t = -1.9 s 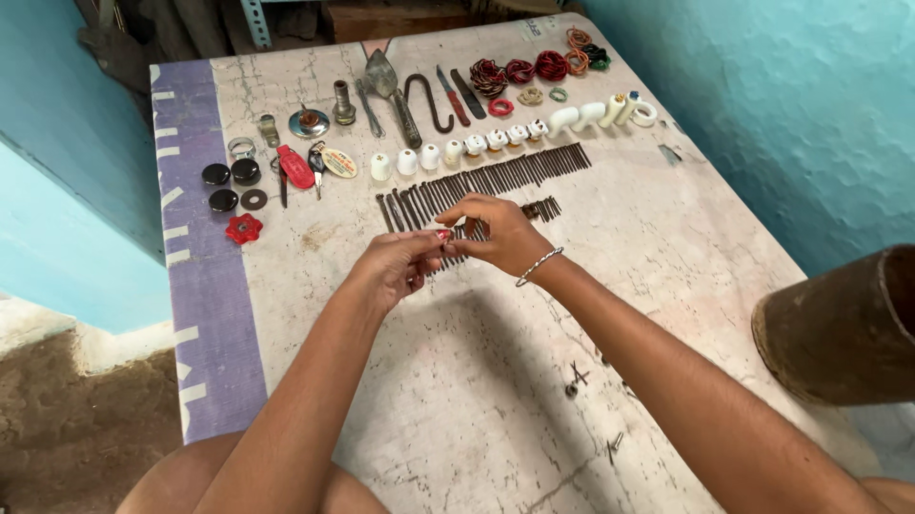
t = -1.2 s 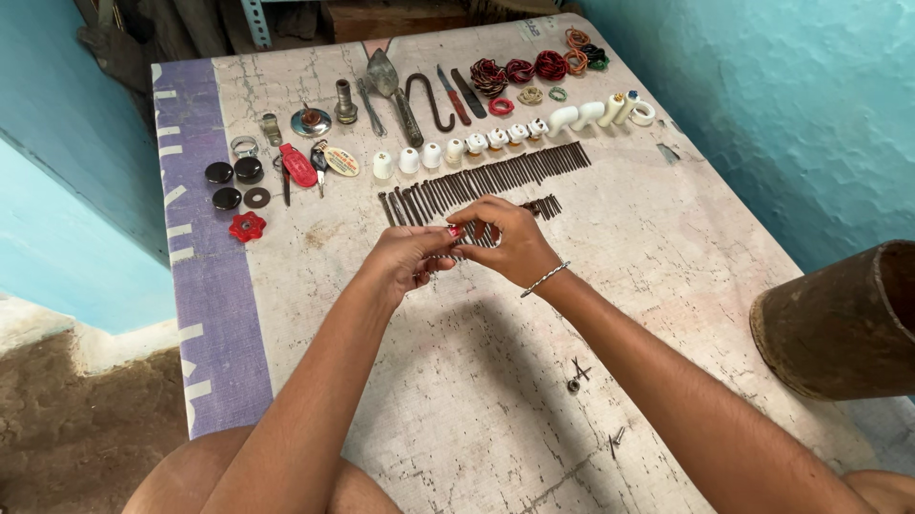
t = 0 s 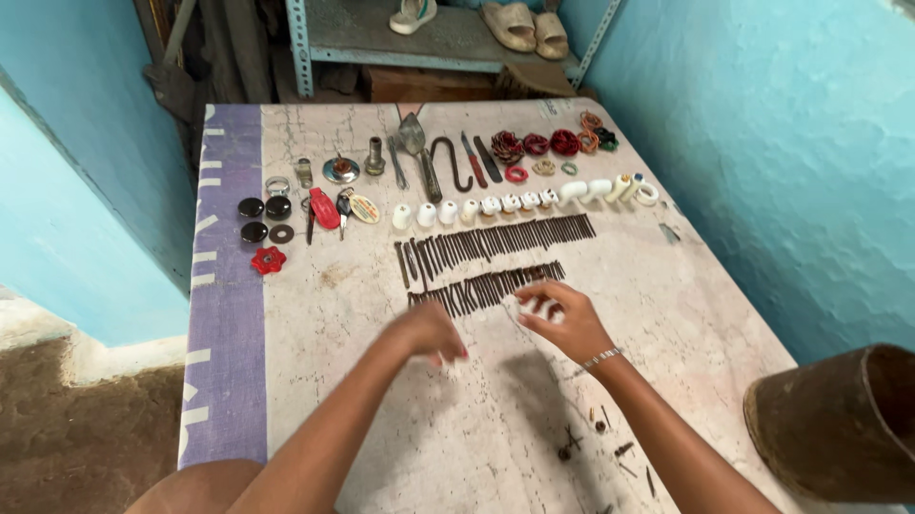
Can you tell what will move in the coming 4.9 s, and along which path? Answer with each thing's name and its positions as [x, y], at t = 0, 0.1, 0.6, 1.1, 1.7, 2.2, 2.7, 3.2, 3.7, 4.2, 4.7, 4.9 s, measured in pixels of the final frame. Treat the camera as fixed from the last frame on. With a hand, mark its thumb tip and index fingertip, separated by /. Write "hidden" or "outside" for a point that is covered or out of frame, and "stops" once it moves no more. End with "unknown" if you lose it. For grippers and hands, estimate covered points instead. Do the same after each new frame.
small dark nail: [513, 310] [540, 311] [588, 270] [562, 267] stops
small dark nail: hidden hidden hidden hidden [505, 444] [505, 444] [505, 444] [498, 437] [502, 436] [466, 370] [459, 361] [463, 355]
left hand: [464, 356]/[455, 357] [482, 379]/[471, 377] [477, 293]/[480, 294] [436, 266]/[451, 272] [442, 267]/[455, 277] [435, 270]/[449, 277] [415, 300]/[419, 308] [406, 328]/[408, 336] [394, 321]/[400, 322] [473, 402]/[473, 392] [458, 360]/[456, 366] [465, 357]/[463, 364]
right hand: [519, 317]/[517, 301] [542, 322]/[540, 305] [587, 284]/[584, 267] [565, 280]/[559, 264] [564, 280]/[561, 266] [580, 272]/[573, 265] [533, 393]/[545, 396] [508, 458]/[514, 446] [508, 444]/[516, 443] [465, 381]/[475, 385] [454, 386]/[456, 361] [451, 377]/[457, 354]

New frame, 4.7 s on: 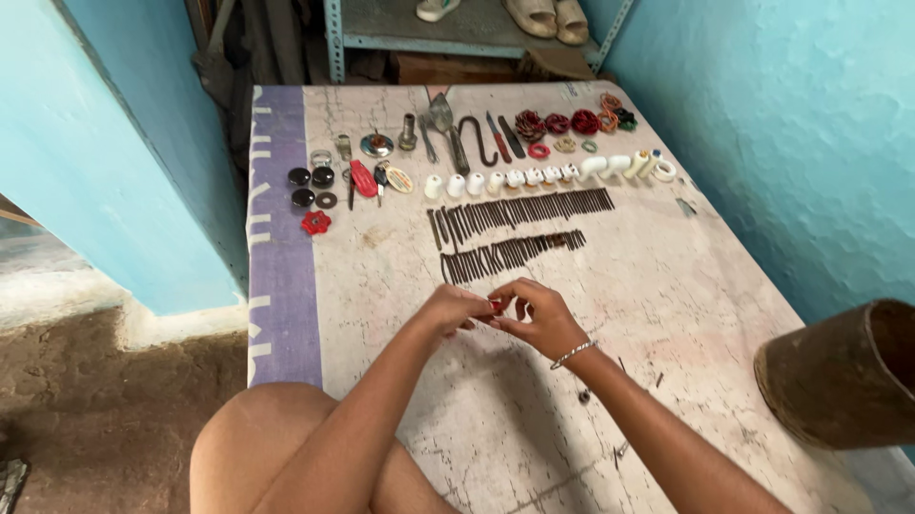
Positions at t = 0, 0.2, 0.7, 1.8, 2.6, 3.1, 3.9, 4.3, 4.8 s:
small dark nail: [493, 308] [497, 303] [561, 265] [586, 238] stops
left hand: [492, 309]/[490, 315] [499, 305]/[497, 312] [427, 229]/[435, 234] [412, 219]/[425, 224] [416, 222]/[428, 226] [427, 229]/[438, 236] [514, 327]/[472, 329] [505, 317]/[468, 313] [505, 311]/[471, 316]
right hand: [492, 325]/[493, 304] [489, 317]/[494, 298] [561, 275]/[558, 259] [588, 245]/[584, 231] [587, 243]/[584, 233] [610, 250]/[605, 242] [607, 392]/[608, 384] [592, 385]/[599, 385] [593, 390]/[599, 387]

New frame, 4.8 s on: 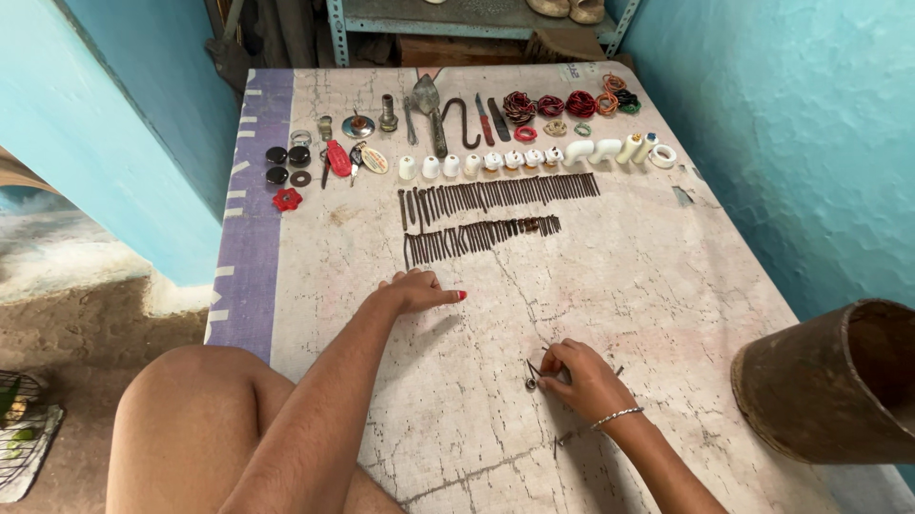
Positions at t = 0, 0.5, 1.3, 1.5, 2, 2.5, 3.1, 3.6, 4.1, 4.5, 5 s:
small dark nail: [536, 371] [543, 357] [448, 306] [431, 293] [422, 288] [478, 277] [569, 222] [564, 225] stops
left hand: [465, 298]/[436, 302] [445, 296]/[431, 289] [447, 322]/[452, 321] [429, 300]/[434, 308] [423, 292]/[422, 300] [403, 247]/[415, 257] [348, 173]/[368, 177] [363, 175]/[384, 181] [366, 177]/[386, 183] [370, 179]/[389, 185] [468, 297]/[447, 300]
right hand: [541, 383]/[548, 379] [550, 367]/[553, 365] [442, 304]/[441, 300] [429, 295]/[424, 286] [416, 308]/[414, 281] [477, 289]/[479, 268] [574, 234]/[569, 216] [565, 234]/[561, 220] [565, 235]/[561, 222] [568, 230]/[563, 216] [644, 337]/[645, 337]

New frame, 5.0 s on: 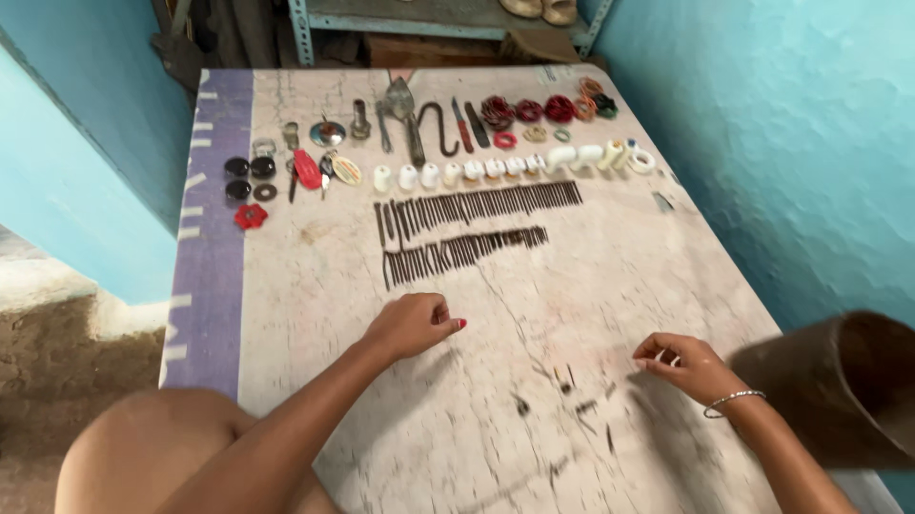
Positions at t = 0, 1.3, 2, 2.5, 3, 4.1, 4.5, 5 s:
small dark nail: [610, 390] [616, 391] [606, 411] [592, 409] [558, 421] [520, 343] [509, 296] [571, 233]
left hand: [458, 326]/[436, 330] [486, 359]/[446, 337] [612, 426]/[609, 424] [570, 398]/[566, 407] [549, 427]/[537, 422] [512, 350]/[507, 349] [494, 294]/[485, 291] [357, 221]/[367, 221]
right hand: [639, 359]/[639, 357] [610, 400]/[619, 393] [611, 415]/[601, 410] [591, 426]/[592, 404] [560, 447]/[565, 421] [521, 371]/[525, 343] [512, 312]/[512, 286] [572, 243]/[573, 230]

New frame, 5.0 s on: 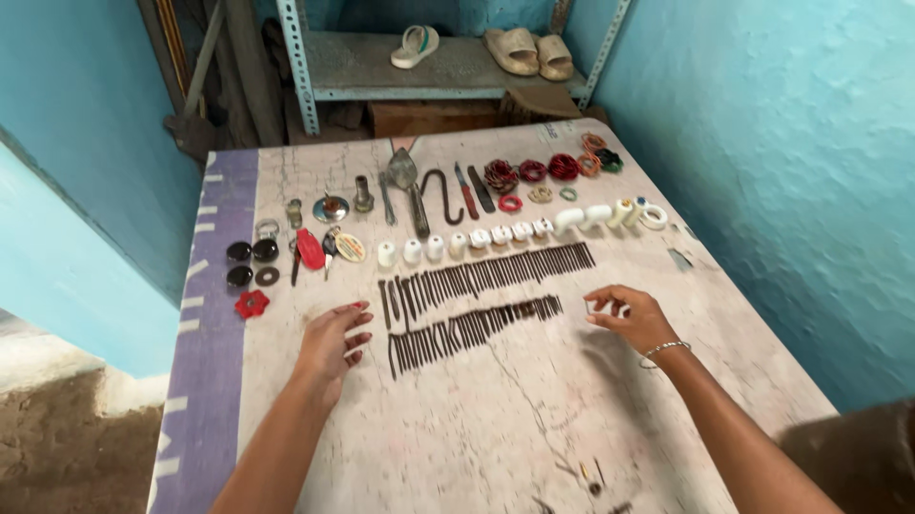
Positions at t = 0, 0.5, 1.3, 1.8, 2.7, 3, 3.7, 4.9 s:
small dark nail: [586, 307] [563, 307] [559, 305] [559, 305] [559, 305] [559, 305] [559, 305] hidden
small dark nail: [598, 471] [598, 471] [598, 471] [598, 471] [594, 477] [600, 481] [543, 460] [544, 337]
left hand: [355, 310]/[366, 307] [366, 304]/[377, 305] [375, 309]/[387, 314] [458, 448]/[432, 445] [474, 455]/[431, 413] [473, 450]/[432, 425] [555, 498]/[556, 494] [350, 314]/[365, 316]
right hand: [588, 320]/[588, 304] [563, 317]/[561, 302] [588, 302]/[580, 296] [655, 455]/[644, 437] [603, 508]/[600, 484] [603, 500]/[608, 485] [549, 489]/[548, 481] [544, 353]/[541, 330]

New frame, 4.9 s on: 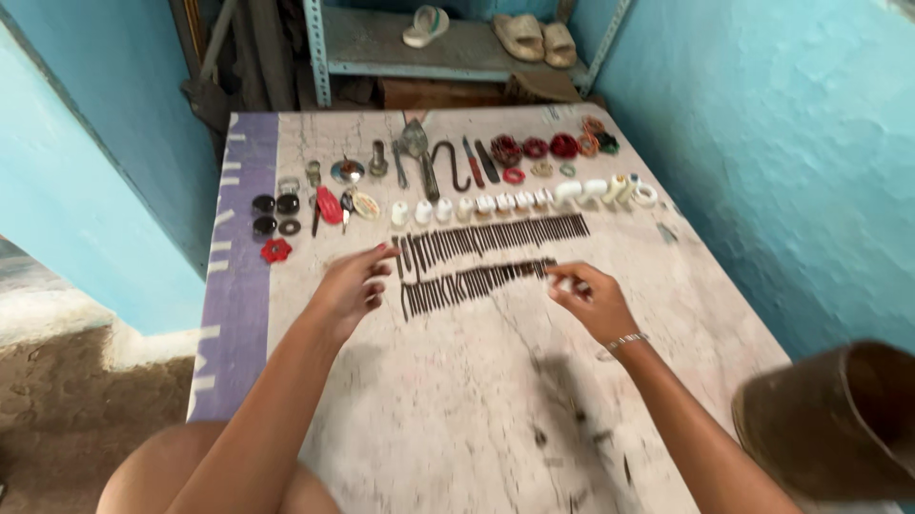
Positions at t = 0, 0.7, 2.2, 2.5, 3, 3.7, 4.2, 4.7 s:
small dark nail: [550, 283] [564, 265] stops
thin rusty nail: [558, 400] [558, 400] [558, 400] [558, 400] [558, 400] [553, 393] [540, 367] [461, 356]
left hand: [386, 252]/[397, 256] [365, 245]/[379, 249] [387, 261]/[399, 267] [439, 317]/[435, 325] [470, 372]/[445, 360] [473, 371]/[446, 360] [477, 366]/[465, 358] [466, 372]/[470, 373]
right hand: [550, 293]/[548, 275] [568, 274]/[563, 260] [584, 262]/[579, 261] [627, 320]/[652, 350] [589, 405]/[598, 416] [552, 400]/[560, 399] [544, 386]/[539, 373] [463, 355]/[464, 357]

